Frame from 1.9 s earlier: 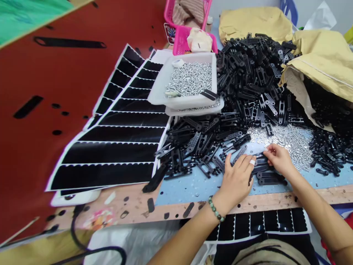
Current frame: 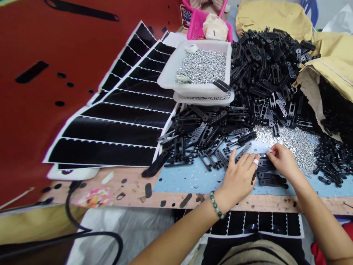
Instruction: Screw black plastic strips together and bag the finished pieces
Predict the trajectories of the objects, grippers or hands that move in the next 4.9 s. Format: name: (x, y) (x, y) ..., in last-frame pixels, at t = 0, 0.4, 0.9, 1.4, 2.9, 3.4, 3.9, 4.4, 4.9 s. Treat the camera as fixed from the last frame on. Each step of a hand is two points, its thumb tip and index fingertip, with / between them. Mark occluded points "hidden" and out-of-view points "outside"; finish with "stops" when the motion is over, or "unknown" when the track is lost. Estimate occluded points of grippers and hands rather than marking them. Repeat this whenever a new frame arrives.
bunch of assembled black plastic strips: (268, 171) (268, 171) (264, 171) (261, 176) hidden hidden hidden (261, 177) (261, 177)
left hand: (255, 172)/(262, 158) (256, 187)/(250, 157) (265, 180)/(267, 154) (265, 187)/(264, 156) unknown
right hand: (268, 152)/(270, 153) (277, 181)/(284, 163) (265, 176)/(263, 157) (262, 177)/(258, 164) unknown

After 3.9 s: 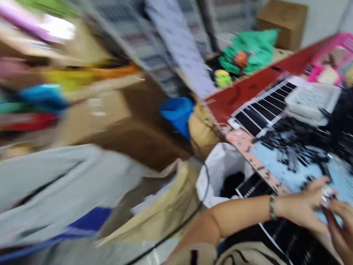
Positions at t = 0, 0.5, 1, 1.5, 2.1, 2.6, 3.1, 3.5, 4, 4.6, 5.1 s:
left hand: (337, 237)/(345, 195) (306, 212)/(318, 208) (306, 210)/(317, 205) (304, 212)/(317, 203) (314, 212)/(322, 196) (310, 208)/(320, 199) (312, 213)/(321, 200) (315, 221)/(322, 199) (306, 198)/(312, 188) (308, 198)/(316, 188) (306, 193)/(317, 187)
right hand: (327, 214)/(324, 210) (332, 204)/(330, 206) (330, 203)/(327, 206) (327, 203)/(331, 196) (337, 201)/(334, 203) (334, 198)/(331, 200) (329, 197)/(327, 197) (316, 211)/(306, 207) (327, 189)/(327, 196) (325, 185)/(327, 194) (345, 216)/(342, 201)

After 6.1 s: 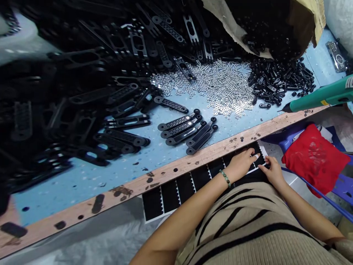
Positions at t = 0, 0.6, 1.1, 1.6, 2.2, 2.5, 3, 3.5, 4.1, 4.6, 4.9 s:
bunch of assembled black plastic strips: (188, 131) (188, 131) (188, 131) (188, 131) (188, 131) (188, 131) (188, 131) (188, 143) (194, 140) (151, 184) outside
black adhesive pad: (259, 155) (262, 160) (208, 134) (176, 137) (160, 142) (168, 130) (170, 131) hidden hidden hidden hidden
black plastic strip: (171, 105) (171, 105) (171, 105) (171, 105) (171, 105) (171, 105) (171, 105) (171, 105) (171, 105) (171, 105) (174, 112)
left hand: (250, 161)/(259, 155) (257, 164)/(263, 159) (152, 166)/(169, 153) (161, 159)/(167, 146) (149, 157)/(160, 144) (152, 155)/(150, 137) (157, 154)/(161, 139) (159, 150)/(164, 135) (196, 150)/(179, 128) (161, 202)/(96, 186) outside
right hand: (260, 165)/(264, 157) (265, 161)/(268, 160) (207, 134)/(201, 125) (173, 131)/(176, 135) (159, 146)/(155, 147) (168, 124)/(177, 126) (164, 125)/(174, 128) (170, 122)/(175, 112) (195, 142)/(180, 124) (206, 125)/(199, 114) (177, 121)/(176, 107)

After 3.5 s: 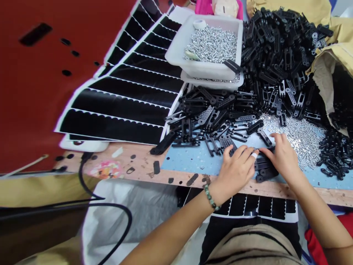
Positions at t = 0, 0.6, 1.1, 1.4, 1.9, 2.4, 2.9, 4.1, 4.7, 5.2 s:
bunch of assembled black plastic strips: (265, 166) (266, 164) (243, 186) (151, 229) hidden hidden hidden hidden hidden hidden
black plastic strip: (265, 138) (265, 138) (265, 138) (266, 139) (276, 159) (287, 152) (287, 161) (264, 147) (270, 148) (276, 154)
small black plastic link: hidden hidden hidden hidden hidden (309, 149) (290, 160) (268, 140) (272, 145) (273, 155)
left hand: (254, 163)/(260, 153) (268, 174)/(266, 152) (243, 204)/(234, 172) (163, 236)/(137, 217) (273, 163)/(276, 156) (286, 156)/(283, 158) (283, 163)/(277, 163) (261, 147)/(261, 142) (263, 149)/(266, 145) (267, 155)/(269, 154)
right hand: (266, 147)/(271, 141) (268, 167)/(269, 150) (290, 163)/(290, 153) (267, 146)/(270, 136) (305, 154)/(299, 147) (311, 150)/(303, 146) (294, 161)/(287, 160) (276, 152)/(274, 150) (273, 153)/(270, 150) (277, 155)/(273, 153)

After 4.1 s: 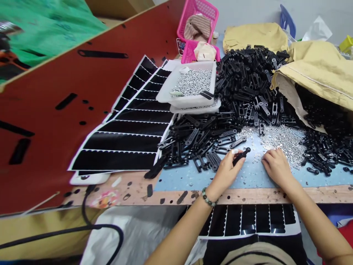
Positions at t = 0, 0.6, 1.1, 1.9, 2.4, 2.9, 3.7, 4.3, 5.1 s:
black plastic strip: (239, 157) (241, 157) (250, 161) (250, 168) stops
black plastic strip: hidden hidden hidden (263, 135) (263, 138) (260, 154) (243, 144) (248, 151) (249, 160)
small black plastic link: (247, 150) (251, 154) (256, 164) (260, 173) stops
small black plastic link: hidden hidden hidden (303, 126) (292, 134) (264, 137) (252, 140) (253, 153) (259, 163)
left hand: (243, 158)/(243, 154) (246, 159)/(248, 155) (252, 165)/(255, 164) (262, 141)/(262, 140) (265, 145)/(265, 140) (264, 158)/(265, 157) (247, 146)/(248, 146) (251, 154)/(252, 156) (254, 136)/(252, 139)
right hand: (261, 160)/(260, 159) (258, 162)/(256, 159) (261, 163)/(258, 162) (302, 132)/(299, 128) (293, 138)/(288, 135) (268, 143)/(265, 138) (255, 150)/(255, 151) (257, 152)/(255, 151) (308, 134)/(308, 133)

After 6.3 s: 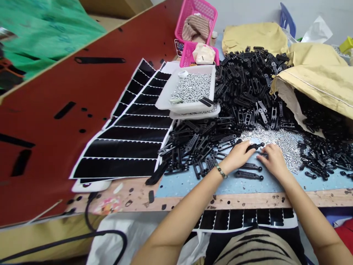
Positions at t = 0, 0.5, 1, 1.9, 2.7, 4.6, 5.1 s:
black plastic strip: (252, 147) (255, 156) (255, 163) (252, 165) (252, 165) (252, 165) hidden
black plastic strip: hidden hidden (262, 117) (260, 140) (250, 142) hidden hidden
small black plastic link: (261, 145) (260, 157) (261, 165) (261, 164) (261, 164) hidden hidden
small black plastic link: hidden hidden hidden (267, 141) (258, 142) hidden hidden
left hand: (255, 149)/(255, 151) (255, 155)/(258, 156) (252, 157)/(256, 148) (267, 144)/(262, 143) (253, 145)/(252, 145) (266, 142)/(266, 143) unknown
right hand: (261, 155)/(263, 153) (262, 159)/(259, 158) (264, 123)/(264, 117) (271, 143)/(266, 143) (262, 155)/(260, 156) unknown

